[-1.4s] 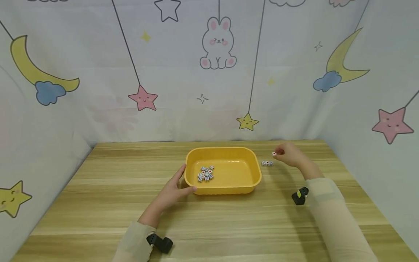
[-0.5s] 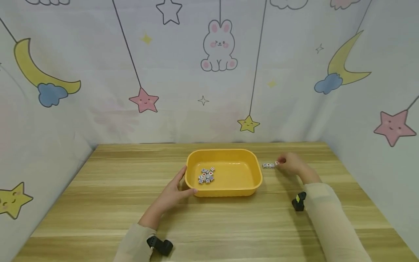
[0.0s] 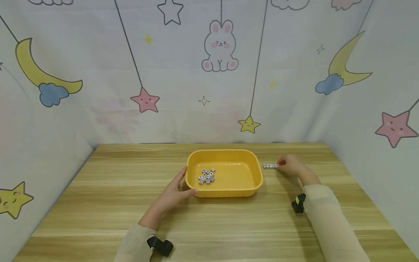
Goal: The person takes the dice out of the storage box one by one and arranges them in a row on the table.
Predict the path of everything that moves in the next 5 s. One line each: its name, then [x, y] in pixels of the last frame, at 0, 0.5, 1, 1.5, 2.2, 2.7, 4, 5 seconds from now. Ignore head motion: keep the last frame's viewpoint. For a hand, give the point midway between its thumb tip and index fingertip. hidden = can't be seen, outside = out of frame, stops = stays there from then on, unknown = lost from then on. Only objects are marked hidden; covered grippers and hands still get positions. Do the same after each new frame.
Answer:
right hand: [272, 166] [271, 166] [272, 165] [273, 158] [257, 152] [241, 155] [216, 167] [210, 180]

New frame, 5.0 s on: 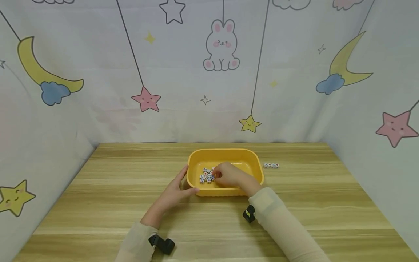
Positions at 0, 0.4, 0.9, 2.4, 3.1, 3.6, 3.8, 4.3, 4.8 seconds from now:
small white die: [213, 178] [213, 177] [213, 177] [223, 170] [244, 158] [263, 154] [271, 155] [282, 157] [284, 160]
right hand: [211, 179] [212, 179] [211, 179] [219, 170] [239, 159] [257, 155] [265, 156] [276, 157] [278, 161]

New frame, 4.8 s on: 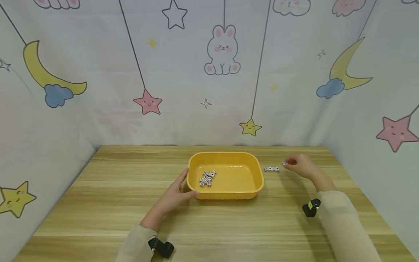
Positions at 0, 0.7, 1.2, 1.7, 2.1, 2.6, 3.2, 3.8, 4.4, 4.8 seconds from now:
right hand: [279, 164] [277, 168] [277, 170] [276, 170] [276, 170] [278, 162] [263, 152] [239, 156] [222, 161] [215, 167]

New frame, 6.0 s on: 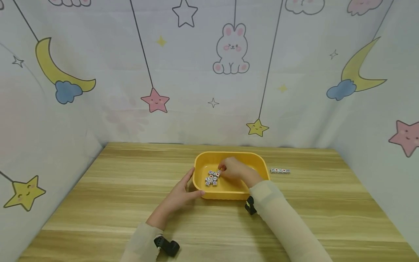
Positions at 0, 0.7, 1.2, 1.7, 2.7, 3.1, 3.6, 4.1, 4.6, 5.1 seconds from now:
small white die: [219, 172] [223, 169] [233, 161] [257, 156] [295, 165] [295, 169] [293, 170] stops
right hand: [216, 171] [219, 170] [229, 162] [252, 157] [288, 165] [289, 169] [288, 171] [287, 171] [285, 165] [266, 153]

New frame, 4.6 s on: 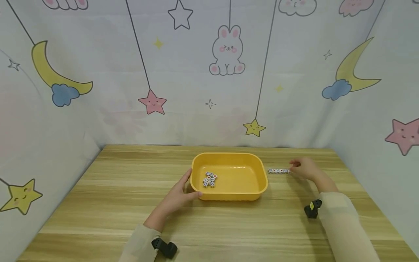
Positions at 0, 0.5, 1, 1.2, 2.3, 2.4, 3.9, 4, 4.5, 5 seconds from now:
small white die: [215, 177] [215, 177] [215, 177] [215, 177] [215, 177] [215, 177] [227, 166] [232, 163] [259, 156] [286, 156]
right hand: [282, 165] [263, 154] [243, 158] [231, 162] [212, 175] [212, 175] [224, 167] [228, 164] [254, 158] [279, 158]

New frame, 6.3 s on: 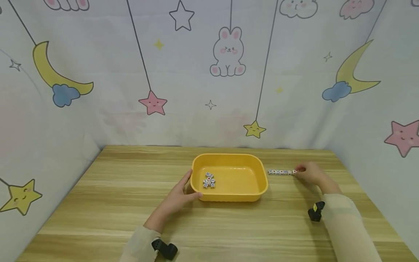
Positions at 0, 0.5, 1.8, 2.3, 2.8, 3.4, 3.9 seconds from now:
right hand: [289, 173] [288, 173] [252, 156] [229, 167] [215, 177] [213, 183] [212, 186]

